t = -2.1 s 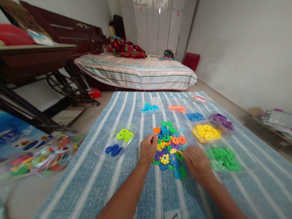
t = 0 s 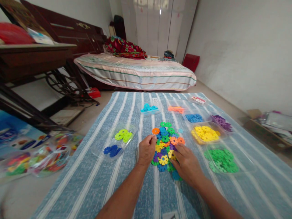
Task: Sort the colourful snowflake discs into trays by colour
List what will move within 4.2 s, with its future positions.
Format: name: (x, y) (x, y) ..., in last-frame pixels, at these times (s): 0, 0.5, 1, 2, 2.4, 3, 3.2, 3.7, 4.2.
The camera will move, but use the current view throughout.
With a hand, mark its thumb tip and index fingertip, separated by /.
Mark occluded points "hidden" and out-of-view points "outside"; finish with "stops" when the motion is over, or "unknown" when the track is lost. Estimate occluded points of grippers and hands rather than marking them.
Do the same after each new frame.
yellow snowflake disc: (172, 155) (179, 147) hidden hidden hidden hidden hidden hidden hidden
blue snowflake disc: hidden hidden hidden (184, 143) (192, 141) (210, 129) (206, 115) hidden hidden
right hand: (173, 158)/(172, 154) (186, 147)/(183, 146) (176, 166)/(174, 158) (189, 141)/(185, 143) (197, 136)/(196, 143) (212, 124)/(214, 133) (210, 111)/(210, 120) (176, 160)/(175, 156) (185, 159)/(181, 159)

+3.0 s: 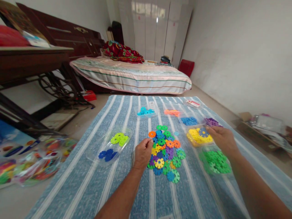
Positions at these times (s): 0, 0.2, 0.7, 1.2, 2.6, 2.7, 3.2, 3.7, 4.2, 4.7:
blue snowflake disc: (204, 132) (200, 119) hidden hidden hidden hidden hidden hidden hidden hidden
green snowflake disc: (181, 154) (181, 154) hidden hidden (196, 150) (211, 155) hidden hidden hidden hidden
green snowflake disc: (175, 176) (175, 176) (175, 176) (175, 176) (175, 176) (175, 176) (175, 176) (177, 178) (207, 157) hidden
right hand: (206, 127)/(208, 136) (203, 115)/(205, 123) (172, 163)/(172, 160) (180, 162)/(177, 162) (201, 155)/(199, 153) (212, 154)/(212, 152) (178, 179)/(176, 170) (179, 177)/(179, 177) (209, 159)/(209, 161) (170, 171)/(169, 166)

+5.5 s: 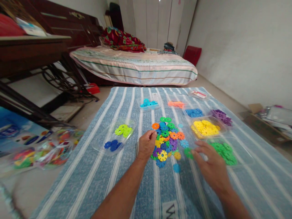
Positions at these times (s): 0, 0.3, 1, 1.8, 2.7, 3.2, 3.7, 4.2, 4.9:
green snowflake disc: (188, 153) (211, 149) hidden hidden hidden hidden hidden hidden hidden
yellow snowflake disc: (162, 156) (162, 156) (162, 156) (162, 155) (182, 136) hidden hidden hidden hidden
yellow snowflake disc: hidden hidden hidden hidden (159, 144) (159, 144) (158, 143) (196, 133) hidden
left hand: (155, 134)/(157, 135) (155, 134)/(157, 135) (155, 133)/(156, 134) (155, 133)/(157, 135) (155, 134)/(157, 135) (155, 133)/(157, 135) (155, 133)/(157, 135) (155, 133)/(157, 135) (152, 149)/(150, 141)
right hand: (195, 152)/(194, 154) (212, 150)/(213, 147) (179, 155)/(176, 158) (163, 158)/(165, 152) (188, 138)/(185, 137) (174, 141)/(172, 138) (160, 145)/(157, 144) (192, 129)/(191, 128) (179, 137)/(177, 136)

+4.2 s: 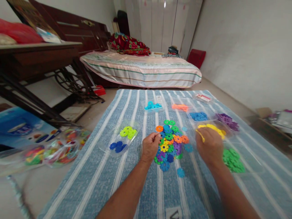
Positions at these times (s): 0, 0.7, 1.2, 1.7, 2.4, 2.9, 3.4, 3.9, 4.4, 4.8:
turquoise snowflake disc: hidden (155, 134) (155, 134) (155, 134) (153, 134) (152, 112) hidden hidden hidden hidden
orange snowflake disc: (160, 128) (160, 128) (160, 128) (160, 128) (160, 128) (160, 128) (160, 127) (159, 127) (184, 99) hidden
left hand: (160, 135)/(162, 137) (156, 151)/(154, 143) (155, 153)/(155, 149) (155, 151)/(157, 150) (152, 137)/(152, 136) (153, 114)/(152, 113) (156, 127)/(158, 125) (156, 128)/(156, 127) (174, 101)/(173, 102) (173, 135)/(172, 133)
right hand: (197, 133)/(196, 131) (183, 140)/(181, 139) (183, 138)/(180, 138) stops

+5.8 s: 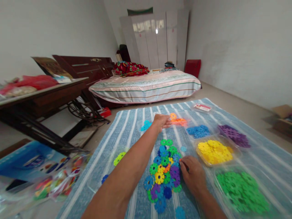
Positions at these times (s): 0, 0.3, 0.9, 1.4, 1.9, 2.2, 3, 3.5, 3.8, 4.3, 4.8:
small yellow snowflake disc: hidden hidden (161, 142) (204, 144) hidden hidden hidden hidden hidden hidden hidden
turquoise snowflake disc: hidden hidden hidden hidden hidden hidden hidden (158, 149) (153, 125) hidden hidden
dark blue snowflake disc: hidden hidden hidden hidden hidden hidden hidden (164, 148) (164, 148) (161, 150) (158, 152)
left hand: (171, 119)/(170, 121) (166, 139)/(164, 138) (161, 142)/(161, 142) (200, 146)/(198, 145) (171, 147)/(169, 144) (173, 141)/(173, 141) (166, 151)/(162, 147) (157, 146)/(158, 148) (152, 121)/(153, 125) (166, 150)/(164, 149) (158, 151)/(159, 149)

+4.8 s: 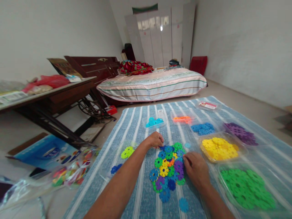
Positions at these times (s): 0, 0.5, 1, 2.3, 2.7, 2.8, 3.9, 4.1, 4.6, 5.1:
dark blue snowflake disc: (162, 147) (161, 147) (124, 161) hidden hidden hidden hidden hidden hidden hidden
blue snowflake disc: hidden (163, 156) (163, 156) (163, 155) (171, 141) (186, 132) hidden hidden hidden hidden
blue snowflake disc: hidden hidden hidden hidden hidden (168, 149) (163, 151) (169, 142) hidden hidden
dark blue snowflake disc: hidden hidden hidden hidden hidden hidden (171, 147) (171, 147) (171, 147) (165, 146)
left hand: (162, 146)/(163, 144) (160, 148)/(159, 147) (124, 161)/(125, 160) (160, 159)/(159, 155) (172, 144)/(172, 141) (182, 133)/(182, 131) (167, 150)/(162, 147) (174, 139)/(169, 138) (172, 147)/(171, 145) (165, 145)/(165, 145)

